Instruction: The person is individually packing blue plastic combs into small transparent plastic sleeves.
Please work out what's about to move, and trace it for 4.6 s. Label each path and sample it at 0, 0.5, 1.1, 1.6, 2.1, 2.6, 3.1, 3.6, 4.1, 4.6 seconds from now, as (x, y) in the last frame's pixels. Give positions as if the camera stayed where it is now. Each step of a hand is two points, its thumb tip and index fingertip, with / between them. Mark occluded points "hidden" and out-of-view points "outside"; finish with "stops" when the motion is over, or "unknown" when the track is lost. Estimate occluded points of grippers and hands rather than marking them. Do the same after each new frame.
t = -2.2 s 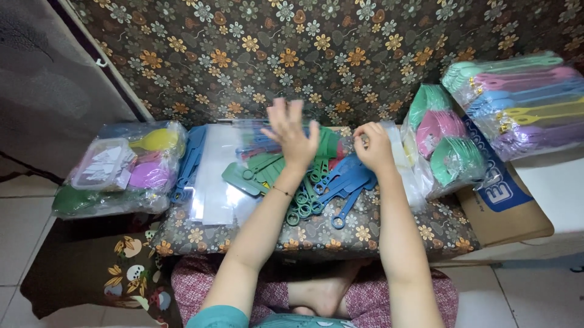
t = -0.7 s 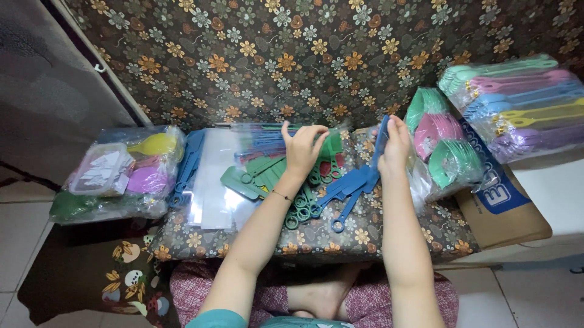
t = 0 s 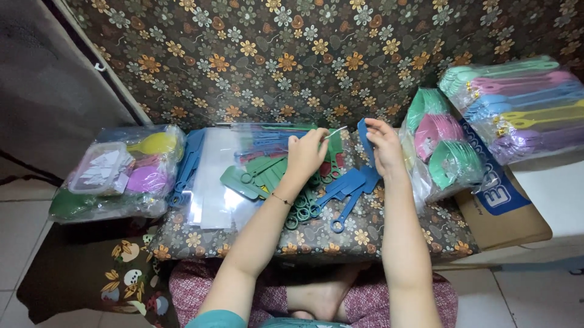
blue plastic comb: (367, 146) (387, 140) (389, 142) (386, 143) (382, 142) (365, 145) (359, 142) (359, 147) (357, 138) (349, 141)
clear plastic sleeve: (308, 138) (318, 143) (320, 144) (322, 143) (322, 143) (323, 145) (324, 143) (328, 147) (322, 135) (319, 134)
left hand: (326, 143)/(328, 136) (330, 143)/(327, 140) (334, 142)/(330, 137) (335, 144)/(332, 138) (333, 145)/(332, 142) (335, 147)/(335, 142) (335, 144)/(333, 138) (342, 147)/(341, 127) (336, 143)/(337, 126) (333, 145)/(336, 126)
right hand: (365, 136)/(367, 119) (380, 130)/(371, 129) (384, 130)/(373, 131) (380, 132)/(367, 131) (369, 132)/(359, 123) (359, 135)/(351, 121) (391, 122)/(392, 119) (388, 123)/(391, 121) (400, 121)/(407, 128) (389, 122)/(397, 126)

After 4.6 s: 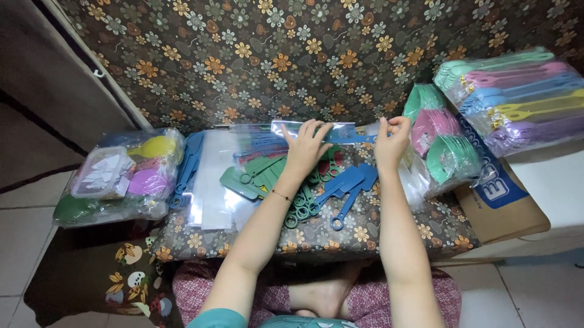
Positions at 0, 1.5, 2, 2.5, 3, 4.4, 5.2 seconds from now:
blue plastic comb: (345, 138) (340, 139) (345, 135) (346, 133) (340, 134) (328, 137) (324, 124)
clear plastic sleeve: (315, 133) (324, 138) (328, 137) (330, 135) (332, 133) (327, 134) (325, 118)
right hand: (384, 119)/(392, 122) (367, 121)/(370, 127) (390, 115)/(388, 121) (401, 117)/(385, 118) (390, 117)/(374, 122) (364, 122)/(356, 131) (346, 132)/(344, 129)

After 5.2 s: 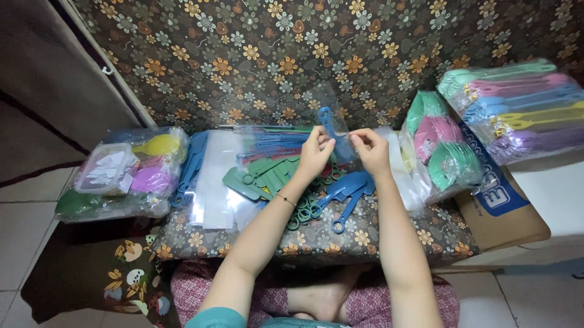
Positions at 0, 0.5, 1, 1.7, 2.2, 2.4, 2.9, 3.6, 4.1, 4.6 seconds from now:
blue plastic comb: (329, 128) (318, 124) (293, 120) (259, 125) stops
clear plastic sleeve: (331, 121) (311, 117) (281, 112) (250, 125) stops
clear plastic sleeve: hidden hidden hidden hidden (382, 141) (382, 142) (383, 141) (356, 143) (341, 143) (339, 140)
left hand: (335, 139)/(331, 132) (314, 127)/(311, 125) (280, 121)/(278, 116) (328, 141)/(328, 139) (338, 174)/(337, 163) (336, 174)/(335, 163) (346, 162)/(346, 155) (344, 148)/(346, 127) (338, 145)/(337, 145) (334, 141)/(333, 140)
right hand: (351, 136)/(349, 133) (350, 136)/(347, 136) (355, 134)/(352, 131) (352, 139)/(349, 138) (372, 152)/(386, 146) (376, 150)/(386, 148) (383, 143)/(388, 145) (349, 144)/(349, 145) (343, 147)/(344, 145) (345, 143)/(343, 141)

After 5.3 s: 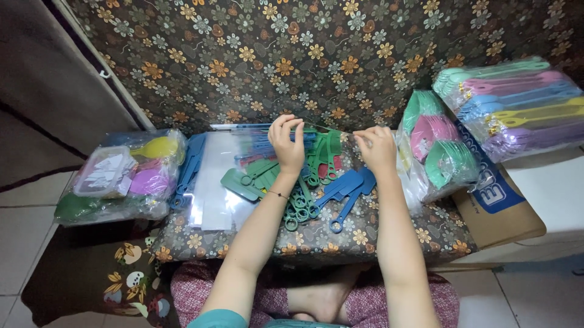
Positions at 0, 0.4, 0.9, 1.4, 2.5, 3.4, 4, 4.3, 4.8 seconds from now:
clear plastic sleeve: (327, 128) (329, 126) (335, 117) (329, 145) (330, 124) (324, 129) (355, 130) (357, 137) (347, 105)
left hand: (301, 123)/(300, 123) (296, 123)/(292, 116) (316, 128)/(325, 146) (327, 139)/(326, 131) (297, 121)/(298, 120) (319, 134)/(320, 134) (341, 132)/(343, 128) (342, 141)/(346, 134) (342, 118)/(343, 114)
right hand: (357, 136)/(355, 135) (363, 133)/(361, 131) (361, 131)/(358, 127) (343, 145)/(339, 144) (372, 128)/(370, 123) (358, 133)/(356, 130) (338, 148)/(340, 151) (344, 144)/(345, 142) (323, 165)/(335, 161)

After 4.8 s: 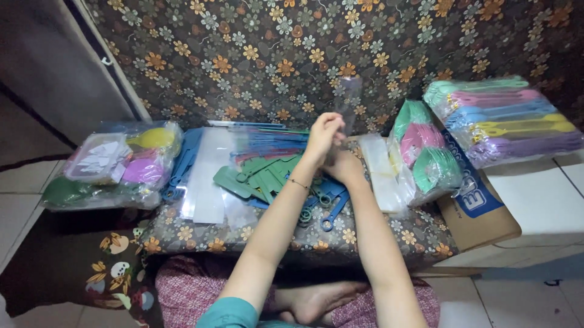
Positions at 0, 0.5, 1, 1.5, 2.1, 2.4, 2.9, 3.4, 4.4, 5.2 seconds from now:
clear plastic sleeve: (345, 108) (329, 124) (322, 122) (322, 130) (324, 128) (322, 133) stops
green plastic comb: (328, 160) (333, 152) (345, 122) (384, 117) (369, 123) (361, 135) (365, 135) (369, 130) (370, 130) (367, 135)
left hand: (340, 120)/(340, 116) (334, 127)/(335, 125) (316, 123)/(320, 121) (324, 126)/(324, 129) (314, 128)/(317, 131) (324, 135)/(320, 136) (319, 131)/(321, 133) (322, 133)/(320, 136) (321, 134)/(320, 134) (318, 134)/(319, 130)
right hand: (318, 165)/(329, 162) (324, 164)/(333, 164) (351, 136)/(354, 132) (381, 137)/(383, 130) (389, 137)/(398, 134) (384, 135)/(399, 133) (386, 136)/(386, 134) (390, 141)/(386, 133) (388, 134)/(386, 134) (388, 136)/(383, 142)

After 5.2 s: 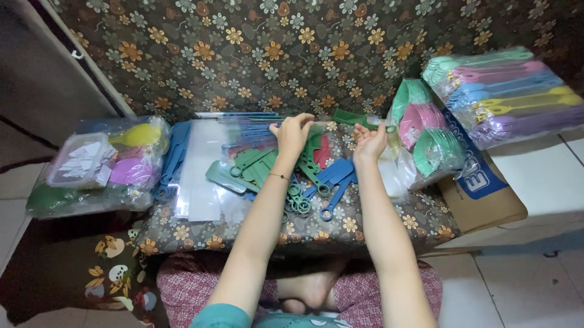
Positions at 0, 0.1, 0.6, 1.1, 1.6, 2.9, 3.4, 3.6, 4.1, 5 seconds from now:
green plastic comb: (362, 121) (362, 123) (363, 124) (364, 124) (353, 117) (377, 121) (372, 122) (372, 122) (366, 123) (357, 128)
left hand: (311, 123)/(312, 119) (313, 122)/(314, 120) (312, 119)/(313, 118) (313, 127)/(316, 125) (317, 126)/(316, 126) (321, 128)/(321, 126) (322, 126)/(321, 124) (321, 123)/(320, 120) (323, 124)/(324, 121) (330, 127)/(332, 120)
right hand: (384, 122)/(379, 128) (382, 122)/(379, 129) (382, 122)/(382, 126) (379, 119)/(383, 122) (354, 119)/(355, 115) (396, 123)/(391, 125) (393, 122)/(389, 122) (394, 122)/(389, 121) (388, 119)/(381, 120) (374, 116)/(390, 111)

